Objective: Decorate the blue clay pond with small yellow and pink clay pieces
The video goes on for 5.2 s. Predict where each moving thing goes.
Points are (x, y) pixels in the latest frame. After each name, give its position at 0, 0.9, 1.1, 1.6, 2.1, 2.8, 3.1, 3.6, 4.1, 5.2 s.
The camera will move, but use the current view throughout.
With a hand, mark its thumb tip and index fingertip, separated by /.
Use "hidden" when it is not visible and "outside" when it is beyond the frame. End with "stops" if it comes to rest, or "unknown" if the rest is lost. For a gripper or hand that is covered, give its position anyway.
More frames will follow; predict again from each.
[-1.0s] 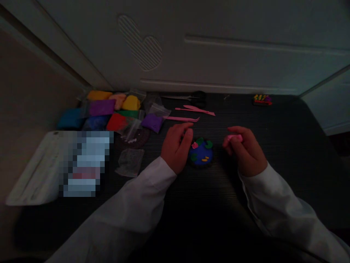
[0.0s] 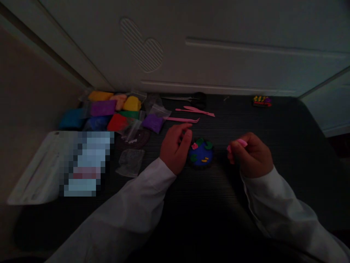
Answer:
larger pink clay lump: (237, 145) (241, 134) (239, 142) (187, 211) (178, 210) (186, 209) (187, 208) (184, 208) (181, 204) (177, 199)
small pink clay piece: hidden hidden hidden hidden hidden hidden hidden hidden (195, 212) (201, 218)
left hand: (190, 133)/(192, 126) (186, 131)/(190, 123) (182, 134)/(181, 120) (182, 219)/(185, 198) (177, 202)/(176, 195) (186, 217)/(187, 195) (185, 211)/(187, 201) (185, 208)/(181, 200) (183, 203)/(178, 196) (179, 198)/(175, 191)
right hand: (231, 143)/(236, 148) (244, 137)/(240, 128) (246, 146)/(240, 134) (190, 218)/(197, 206) (190, 227)/(183, 222) (191, 217)/(192, 211) (194, 219)/(188, 215) (193, 215)/(184, 205) (200, 215)/(198, 213) (193, 226)/(206, 217)

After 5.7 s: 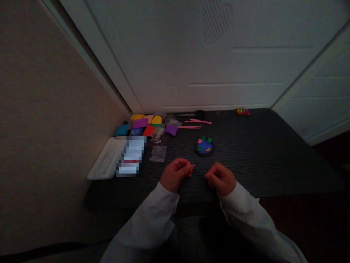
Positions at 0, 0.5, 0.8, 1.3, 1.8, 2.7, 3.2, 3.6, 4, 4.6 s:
larger pink clay lump: (191, 167) (191, 168) (191, 168) (191, 168) (191, 168) (191, 168) (191, 168) (191, 167) (189, 162) (187, 161)
left hand: (192, 165)/(189, 164) (192, 165)/(189, 164) (192, 165)/(189, 164) (191, 165)/(189, 164) (192, 165)/(189, 164) (192, 165)/(189, 165) (192, 165)/(189, 164) (190, 163)/(188, 161) (190, 164)/(188, 160) (186, 161)/(186, 157)
right hand: (204, 174)/(209, 178) (209, 168)/(206, 177) (205, 174)/(213, 176) (209, 169)/(210, 178) (205, 171)/(209, 167) (210, 168)/(209, 163) (205, 172)/(208, 163) (211, 168)/(207, 177) (203, 171)/(202, 168) (202, 179)/(198, 171)

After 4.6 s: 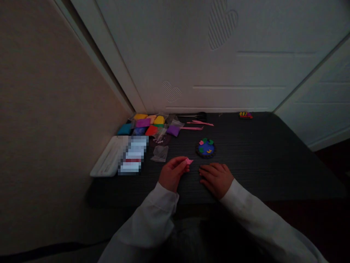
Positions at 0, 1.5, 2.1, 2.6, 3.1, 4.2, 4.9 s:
larger pink clay lump: (189, 161) (152, 168) (152, 166) (144, 164) (168, 173) (167, 167) (168, 170)
small clear plastic bag: (160, 153) (160, 153) (160, 153) (161, 152) (167, 162) (175, 161) (170, 164)
left hand: (187, 162)/(187, 158) (154, 168)/(152, 165) (151, 164)/(152, 161) (146, 165)/(144, 160) (166, 176)/(166, 169) (171, 174)/(165, 168) (171, 172)/(162, 171)
right hand: (203, 181)/(199, 173) (204, 180)/(202, 166) (202, 173)/(198, 169) (159, 169)/(158, 162) (172, 177)/(162, 172) (172, 180)/(166, 171) (174, 181)/(167, 176)

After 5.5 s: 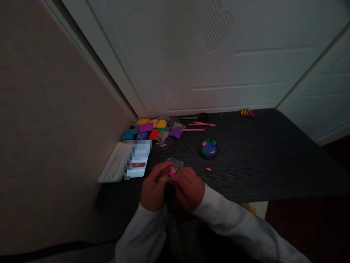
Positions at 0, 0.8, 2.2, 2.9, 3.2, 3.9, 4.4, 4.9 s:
larger pink clay lump: (172, 172) (171, 171) (176, 173) (177, 166) (176, 151) (172, 117) (171, 124) (171, 124)
small pink clay piece: (208, 169) (208, 169) (208, 169) (207, 170) (206, 171) (210, 168) (218, 171) (207, 177)
small clear plastic bag: (173, 168) (170, 175) (175, 172) (177, 165) (175, 151) (172, 117) (171, 124) (171, 124)
left hand: (169, 172)/(171, 166) (171, 173)/(167, 168) (172, 180)/(175, 175) (183, 184)/(180, 170) (181, 166)/(179, 156) (170, 124)/(169, 121) (174, 140)/(173, 137) (205, 177)/(208, 177)
right hand: (178, 185)/(170, 180) (173, 195)/(173, 192) (180, 179)/(180, 178) (203, 181)/(199, 170) (209, 173)/(206, 171) (212, 171)/(208, 168) (214, 171)/(215, 171) (209, 182)/(209, 179)

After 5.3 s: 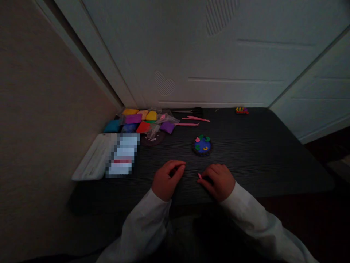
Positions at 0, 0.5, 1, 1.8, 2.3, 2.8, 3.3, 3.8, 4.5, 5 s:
small pink clay piece: (200, 176) (197, 176) (194, 177) stops
left hand: (184, 168)/(186, 165) (179, 166)/(182, 164) (180, 166)/(182, 164) (181, 167)/(183, 165) (180, 166)/(182, 165) (179, 166)/(181, 165) (177, 165)/(179, 164) (176, 164)/(179, 163) (187, 179)/(195, 171) (189, 176)/(194, 175)
right hand: (200, 181)/(203, 177) (197, 203)/(196, 177) (196, 200)/(194, 176) (201, 182)/(198, 165) (190, 168)/(196, 171) (186, 172)/(192, 175) (196, 174)/(190, 162) (192, 206)/(185, 175) (213, 128)/(209, 124) (203, 120)/(203, 117)

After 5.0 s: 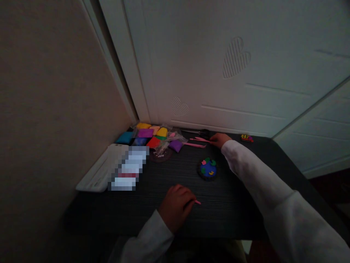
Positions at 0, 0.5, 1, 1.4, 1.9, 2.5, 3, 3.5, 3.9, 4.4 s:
small pink clay piece: (197, 202) (198, 201) (198, 202) (198, 202) (198, 200) (198, 198) (197, 198) (191, 192) stops
pink plastic sculpting knife: (205, 140) (203, 142) (203, 142) (204, 143) (214, 143) (221, 145) (227, 145) (229, 145) (202, 199) (202, 200)
left hand: (194, 201)/(199, 201) (194, 201)/(198, 200) (194, 202)/(198, 201) (194, 203)/(198, 201) (195, 203)/(197, 201) (195, 200)/(197, 198) (195, 200)/(197, 198) (189, 196)/(191, 194) (192, 199)/(194, 196) (192, 198)/(194, 196)
right hand: (210, 142)/(210, 139) (208, 143)/(208, 141) (206, 148)/(206, 147) (212, 144)/(211, 142) (223, 149)/(223, 146) (224, 149)/(225, 148) (230, 149)/(231, 146) (231, 148)/(234, 148) (208, 214)/(202, 204) (208, 211)/(201, 202)

